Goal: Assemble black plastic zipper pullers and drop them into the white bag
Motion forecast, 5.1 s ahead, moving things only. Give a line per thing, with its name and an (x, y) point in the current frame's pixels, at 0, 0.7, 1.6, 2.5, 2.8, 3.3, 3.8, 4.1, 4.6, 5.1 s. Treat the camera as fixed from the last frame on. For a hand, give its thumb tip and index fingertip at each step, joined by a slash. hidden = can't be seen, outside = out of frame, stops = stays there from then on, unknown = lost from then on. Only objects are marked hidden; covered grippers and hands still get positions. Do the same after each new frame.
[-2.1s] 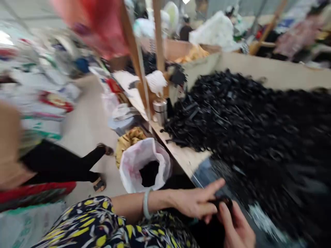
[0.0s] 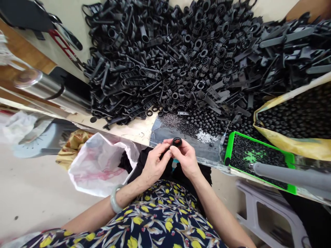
black plastic puller with ring end: (175, 145) (173, 146) (174, 152) (178, 144) (179, 141) (178, 139) (177, 141) (178, 146) (174, 159) (182, 149)
left hand: (173, 150)/(176, 146) (172, 152)/(176, 149) (179, 162)/(183, 147) (172, 155)/(169, 140) (176, 149)/(176, 141) (174, 144)/(177, 142) (171, 148)/(174, 145) (172, 155)/(166, 136) (180, 168)/(184, 153) (174, 153)/(170, 129)
right hand: (171, 147)/(168, 142) (170, 148)/(166, 145) (172, 157)/(167, 155) (178, 142)/(174, 141) (180, 141)/(176, 139) (179, 139)/(176, 137) (174, 143)/(169, 139) (174, 148)/(169, 146) (171, 164)/(169, 165) (179, 148)/(173, 149)

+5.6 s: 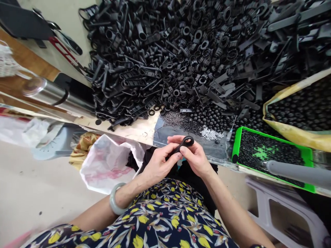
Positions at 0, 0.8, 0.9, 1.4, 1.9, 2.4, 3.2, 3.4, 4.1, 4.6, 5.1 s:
black plastic puller with ring end: (182, 145) (173, 148) (172, 147) (176, 138) (176, 139) (178, 137) (185, 140) (189, 141) stops
left hand: (182, 153)/(186, 149) (173, 155)/(179, 152) (168, 150)/(170, 139) (174, 140)/(174, 127) (167, 136)/(169, 133) (157, 131)/(158, 130) (187, 143)/(188, 139) (189, 143)/(189, 141) (189, 142)/(190, 140) (189, 142)/(189, 141) (187, 143)/(190, 138)
right hand: (179, 148)/(174, 140) (178, 155)/(173, 151) (179, 153)/(176, 152) (185, 145)/(182, 140) (188, 144)/(184, 139) (187, 144)/(184, 139) (221, 143)/(221, 142) (217, 144)/(216, 142) (193, 144)/(191, 139) (192, 142)/(191, 142) (190, 141)/(191, 143)

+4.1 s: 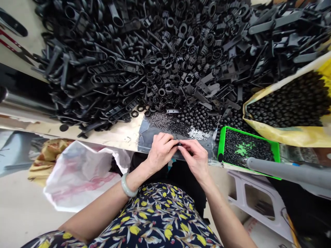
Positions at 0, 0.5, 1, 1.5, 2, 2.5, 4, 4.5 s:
gray electric screwdriver: (290, 172) (290, 172) (290, 172) (290, 172) (290, 172) (290, 172) (265, 159) (239, 137)
right hand: (181, 148)/(179, 142) (180, 145)/(179, 145) (178, 145)/(179, 146) (196, 142)/(194, 142) (190, 137)/(190, 142) (187, 143)/(186, 144) (203, 153)/(220, 130) (191, 135)/(201, 131)

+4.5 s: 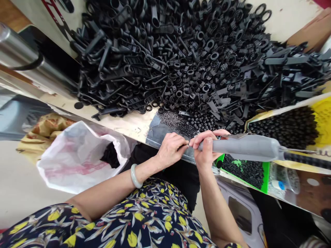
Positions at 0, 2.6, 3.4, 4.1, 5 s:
gray electric screwdriver: (246, 147) (304, 198) stops
left hand: (188, 145)/(187, 148) (161, 130)/(162, 132) (173, 132)/(173, 134) (186, 143)/(180, 147) (186, 144)/(180, 146)

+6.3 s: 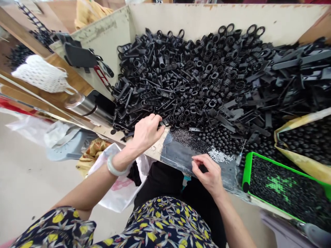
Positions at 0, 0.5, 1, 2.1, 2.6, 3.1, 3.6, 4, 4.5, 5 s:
black plastic puller with ring end: (161, 124) (195, 162) (192, 164) (192, 165) (192, 164) (194, 164) (192, 163) stops
small metal spring: (192, 159) (202, 162) (199, 166) hidden hidden hidden hidden hidden hidden hidden
left hand: (163, 127)/(162, 124) (199, 176)/(193, 166) (196, 174)/(196, 165) (195, 172)/(196, 164) (195, 164)/(195, 166) (200, 163)/(197, 165) (196, 172)/(196, 162) (195, 172)/(195, 162) (193, 173)/(195, 163) (192, 173)/(194, 163)
right hand: (195, 163)/(193, 160) (204, 164)/(203, 162) (201, 167)/(200, 165) (198, 169)/(196, 167) (199, 172)/(197, 169) (202, 170)/(202, 167) (197, 170)/(194, 165) (197, 171)/(192, 165) (197, 171)/(192, 165) (196, 168)/(194, 166)

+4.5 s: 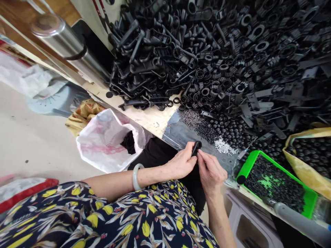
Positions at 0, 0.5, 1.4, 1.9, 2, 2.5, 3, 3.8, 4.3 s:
black plastic puller with ring end: (196, 149) (195, 148) (194, 148) (195, 147) (195, 147) (194, 147) (194, 146) (193, 139) (192, 138)
left hand: (195, 159)/(199, 149) (194, 158)/(198, 149) (193, 157)/(196, 150) (194, 157)/(196, 150) (194, 157)/(195, 151) (195, 158)/(196, 150) (196, 159)/(197, 149) (197, 138)/(198, 136) (200, 140)/(199, 136)
right hand: (200, 157)/(197, 151) (200, 154)/(198, 152) (198, 154)/(196, 151) (199, 153)/(196, 151) (199, 153)/(196, 151) (199, 151)/(198, 153) (201, 160)/(193, 151) (246, 135)/(243, 137) (197, 154)/(200, 144)

